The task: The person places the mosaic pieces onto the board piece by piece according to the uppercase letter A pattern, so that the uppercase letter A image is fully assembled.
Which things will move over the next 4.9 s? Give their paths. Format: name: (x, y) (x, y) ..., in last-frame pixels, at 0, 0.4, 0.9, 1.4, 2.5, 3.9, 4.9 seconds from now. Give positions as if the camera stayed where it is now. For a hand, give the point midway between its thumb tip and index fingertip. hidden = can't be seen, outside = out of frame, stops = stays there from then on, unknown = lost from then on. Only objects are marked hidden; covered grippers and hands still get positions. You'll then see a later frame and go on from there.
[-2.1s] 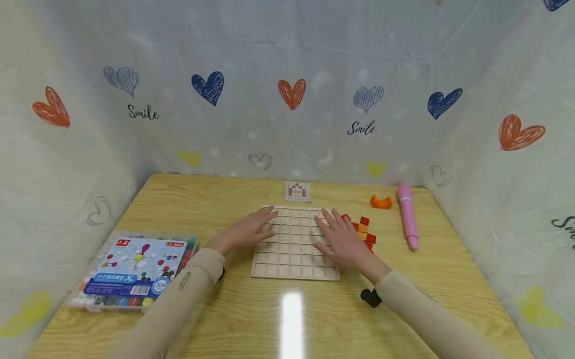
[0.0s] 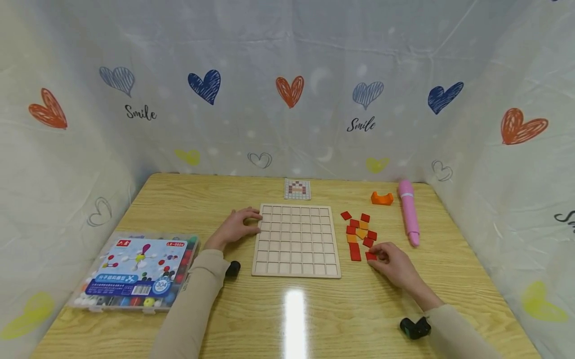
red square mosaic tile: (371, 256) (365, 247) (322, 216) (300, 210) stops
right hand: (368, 258) (361, 248) (320, 217) (298, 209) (295, 209) (372, 242) (370, 242)

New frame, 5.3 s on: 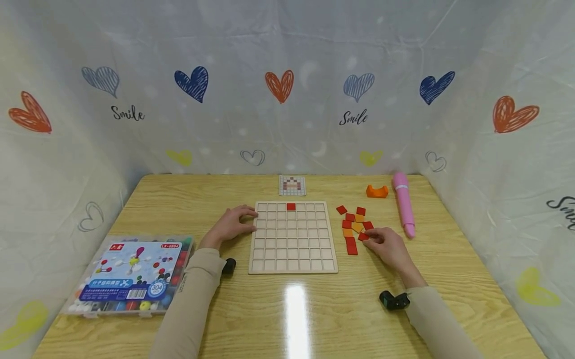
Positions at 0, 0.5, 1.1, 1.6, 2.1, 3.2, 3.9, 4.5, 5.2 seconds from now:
red square mosaic tile: (363, 237) (363, 236) (339, 215) (300, 210) (281, 215) stops
right hand: (364, 238) (363, 236) (339, 216) (298, 211) (280, 214) (282, 213) (324, 226) (368, 226) (368, 225)

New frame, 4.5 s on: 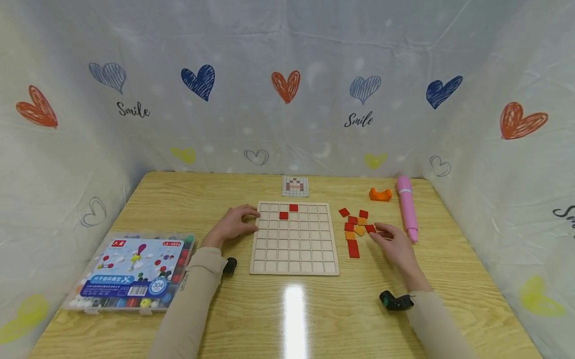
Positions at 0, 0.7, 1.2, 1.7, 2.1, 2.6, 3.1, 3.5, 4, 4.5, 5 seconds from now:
red square mosaic tile: (370, 228) (370, 228) (371, 229) (370, 231) (366, 221) (326, 216) (305, 214) stops
right hand: (371, 229) (371, 228) (372, 230) (368, 231) (364, 223) (325, 217) (304, 214) (302, 214) (302, 215) (304, 215) (333, 225)

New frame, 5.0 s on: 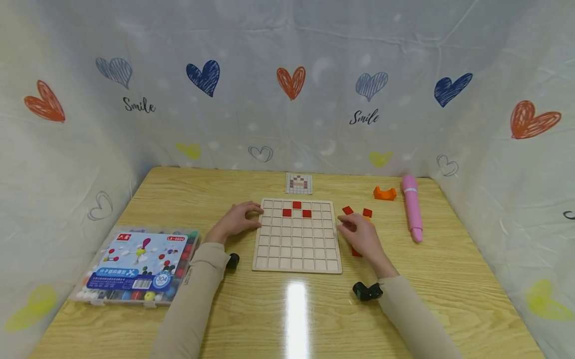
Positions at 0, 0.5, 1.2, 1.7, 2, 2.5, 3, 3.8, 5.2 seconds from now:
red square mosaic tile: (356, 253) (356, 253) (357, 250) (357, 250) (357, 249) (376, 242) (375, 240) (324, 220) (276, 220)
right hand: (337, 223) (365, 246) (357, 254) (361, 252) (356, 251) (376, 242) (374, 239) (320, 222) (273, 220)

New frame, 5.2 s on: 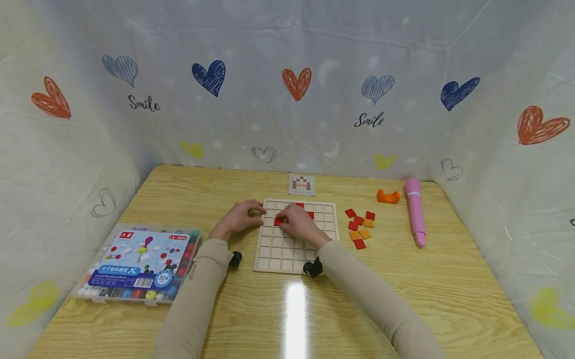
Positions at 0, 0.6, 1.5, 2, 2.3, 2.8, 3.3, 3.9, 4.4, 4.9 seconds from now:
red square mosaic tile: (359, 243) (359, 243) (359, 243) (359, 243) (359, 243) (359, 243) (362, 249) (363, 251) (360, 247) (346, 234)
right hand: (276, 221) (282, 217) (351, 240) (368, 244) (363, 245) (357, 245) (361, 249) (360, 252) (358, 247) (344, 235)

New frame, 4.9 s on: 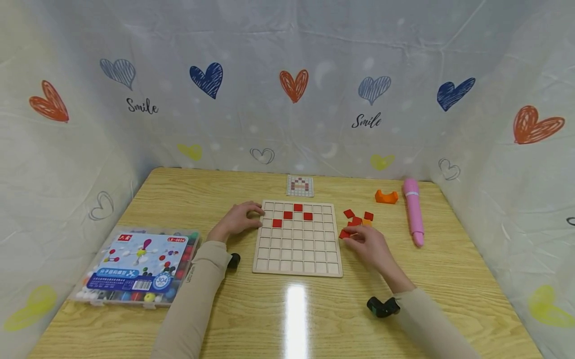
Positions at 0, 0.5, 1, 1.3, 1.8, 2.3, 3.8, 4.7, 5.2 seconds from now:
red square mosaic tile: (344, 234) (311, 228) (280, 230) (276, 231) stops
right hand: (342, 236) (308, 230) (278, 231) (273, 232) (274, 233) (274, 233) (375, 213) (369, 212) (377, 217)

